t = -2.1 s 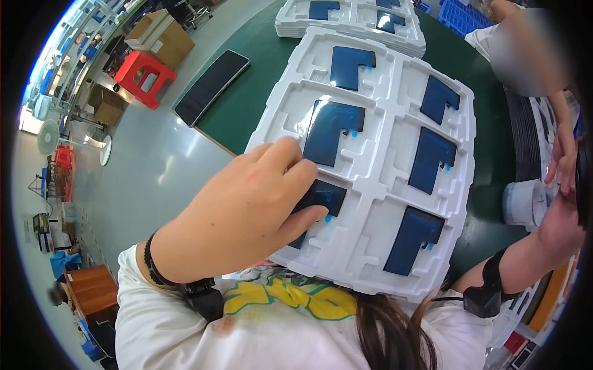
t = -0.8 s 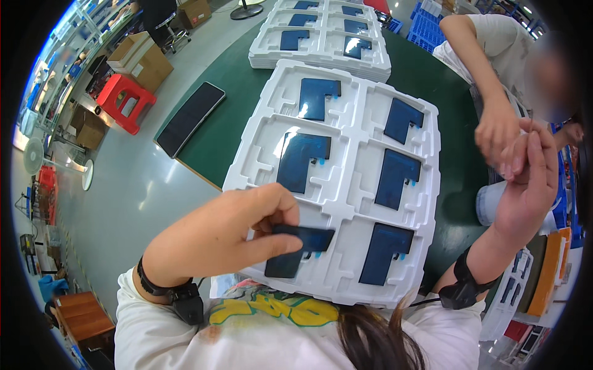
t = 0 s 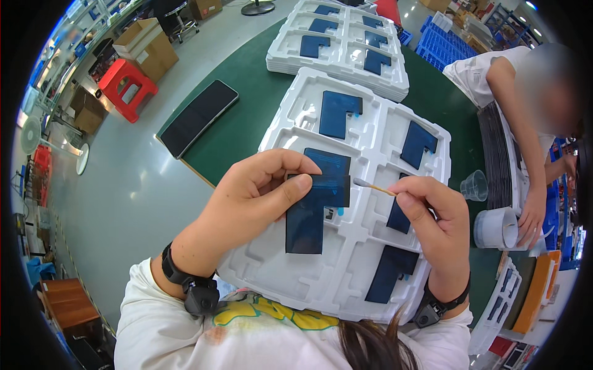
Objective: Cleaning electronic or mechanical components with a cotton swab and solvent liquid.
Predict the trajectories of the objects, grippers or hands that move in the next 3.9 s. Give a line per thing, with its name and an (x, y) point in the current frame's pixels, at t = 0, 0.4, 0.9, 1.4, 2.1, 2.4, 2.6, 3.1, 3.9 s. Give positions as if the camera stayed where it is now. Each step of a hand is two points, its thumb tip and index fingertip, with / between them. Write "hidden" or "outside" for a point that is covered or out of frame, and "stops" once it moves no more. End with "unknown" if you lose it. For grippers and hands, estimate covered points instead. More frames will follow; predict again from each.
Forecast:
wooden cotton swab: (376, 188) (365, 201) (369, 209) (369, 204) (367, 222) (371, 229) (395, 197) (409, 216) (475, 193)
left hand: (308, 180)/(312, 174) (309, 185)/(312, 178) (311, 190)/(314, 182) (313, 193)/(316, 184) (313, 192)/(316, 183) (313, 190)/(315, 182) (310, 189)/(313, 182) (309, 188)/(315, 180) (299, 187)/(301, 180)
right hand: (403, 198)/(396, 192) (395, 208)/(390, 200) (399, 212)/(393, 205) (398, 210)/(393, 204) (397, 219)/(391, 215) (401, 224)/(396, 220) (420, 203)/(414, 199) (445, 217)/(440, 208) (483, 201)/(484, 206)

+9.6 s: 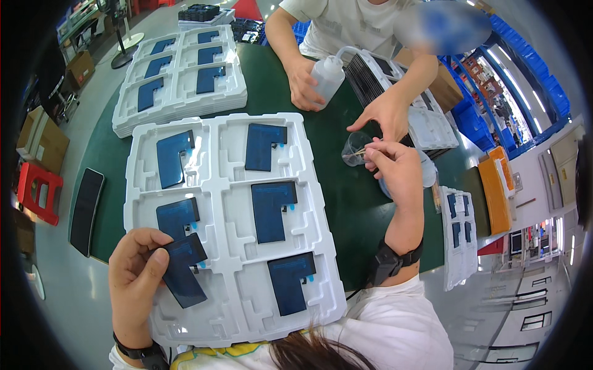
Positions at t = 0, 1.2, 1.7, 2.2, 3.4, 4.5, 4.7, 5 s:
wooden cotton swab: (359, 153) (376, 139) (377, 139) (375, 140) (374, 141) (374, 141) (372, 140) (370, 145)
right hand: (373, 151)/(369, 149) (395, 136)/(389, 150) (397, 138)/(392, 145) (396, 140)/(391, 144) (394, 140)/(389, 145) (394, 139)/(391, 147) (393, 141)/(390, 146) (387, 147)/(388, 150)

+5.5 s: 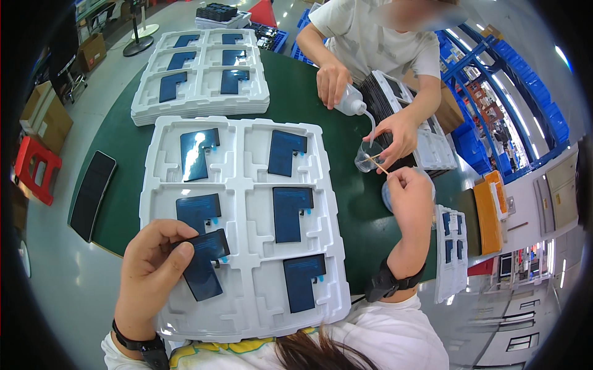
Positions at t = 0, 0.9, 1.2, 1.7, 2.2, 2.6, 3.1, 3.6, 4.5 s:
dark blue L-shaped component: (203, 262) (204, 263) (203, 261) (203, 263) (208, 258) (203, 255) (201, 261) (198, 288) (204, 290)
wooden cotton swab: (377, 164) (379, 169) (373, 171) (373, 173) (389, 175) (411, 172) (359, 144) stops
left hand: (187, 247)/(189, 236) (188, 251)/(189, 239) (189, 248)/(190, 236) (188, 249)/(188, 237) (195, 240)/(202, 226) (187, 232)/(199, 223) (187, 232)/(201, 229) (197, 276)/(200, 260) (200, 278)/(189, 266)
right hand: (392, 173)/(391, 180) (382, 191)/(380, 188) (383, 188)/(383, 185) (386, 191)/(384, 189) (393, 187)/(393, 184) (409, 180)/(406, 168) (366, 181)/(354, 180) (364, 180)/(352, 178) (366, 179)/(354, 175)

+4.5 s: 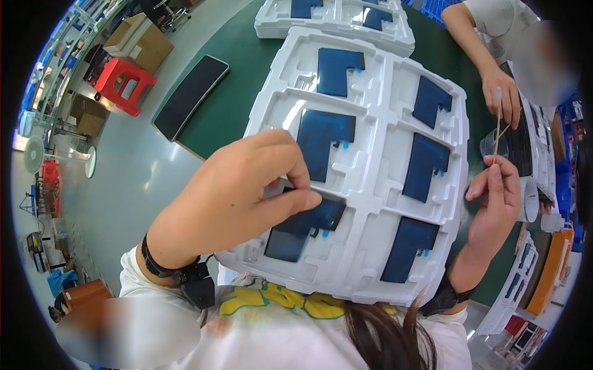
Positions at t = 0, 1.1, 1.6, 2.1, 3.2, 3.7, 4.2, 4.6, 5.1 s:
dark blue L-shaped component: (406, 247) (406, 247) (407, 247) (380, 160) (371, 162) (371, 162) stops
wooden cotton swab: (498, 129) (511, 131) (507, 128) (458, 162) (432, 174) (446, 172) (430, 184) stops
left hand: (298, 207)/(292, 189) (368, 282)/(405, 245) (393, 254)/(398, 245) (355, 172)/(367, 116) (349, 176)/(363, 120) (349, 176)/(363, 120) (349, 177)/(363, 121) (352, 181)/(366, 121) (345, 176)/(365, 123)
right hand: (497, 165)/(487, 157) (508, 166)/(498, 154) (505, 165)/(495, 157) (484, 188)/(476, 176) (464, 191)/(460, 190) (473, 192)/(468, 190) (465, 196)/(460, 194) stops

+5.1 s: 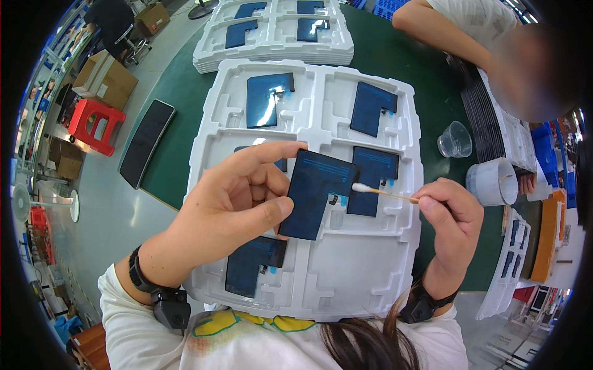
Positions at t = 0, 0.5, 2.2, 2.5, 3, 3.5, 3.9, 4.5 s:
dark blue L-shaped component: (312, 190) (311, 193) (309, 191) (308, 191) (308, 189) (306, 188) (310, 184) (331, 194)
wooden cotton swab: (385, 193) (389, 185) (394, 187) (388, 186) (393, 204) (397, 193) (411, 177) (425, 139)
left hand: (282, 206)/(297, 148) (283, 208)/(299, 150) (281, 205)/(295, 147) (280, 205)/(294, 148) (280, 204)/(293, 147) (280, 203)/(291, 145) (282, 200)/(293, 141) (294, 221)/(321, 149)
right hand: (424, 202)/(420, 198) (426, 197)/(422, 193) (430, 201)/(425, 198) (426, 197)/(420, 196) (431, 208)/(425, 207) (435, 202)/(428, 199) (446, 188)/(436, 186) (452, 161)/(440, 160)

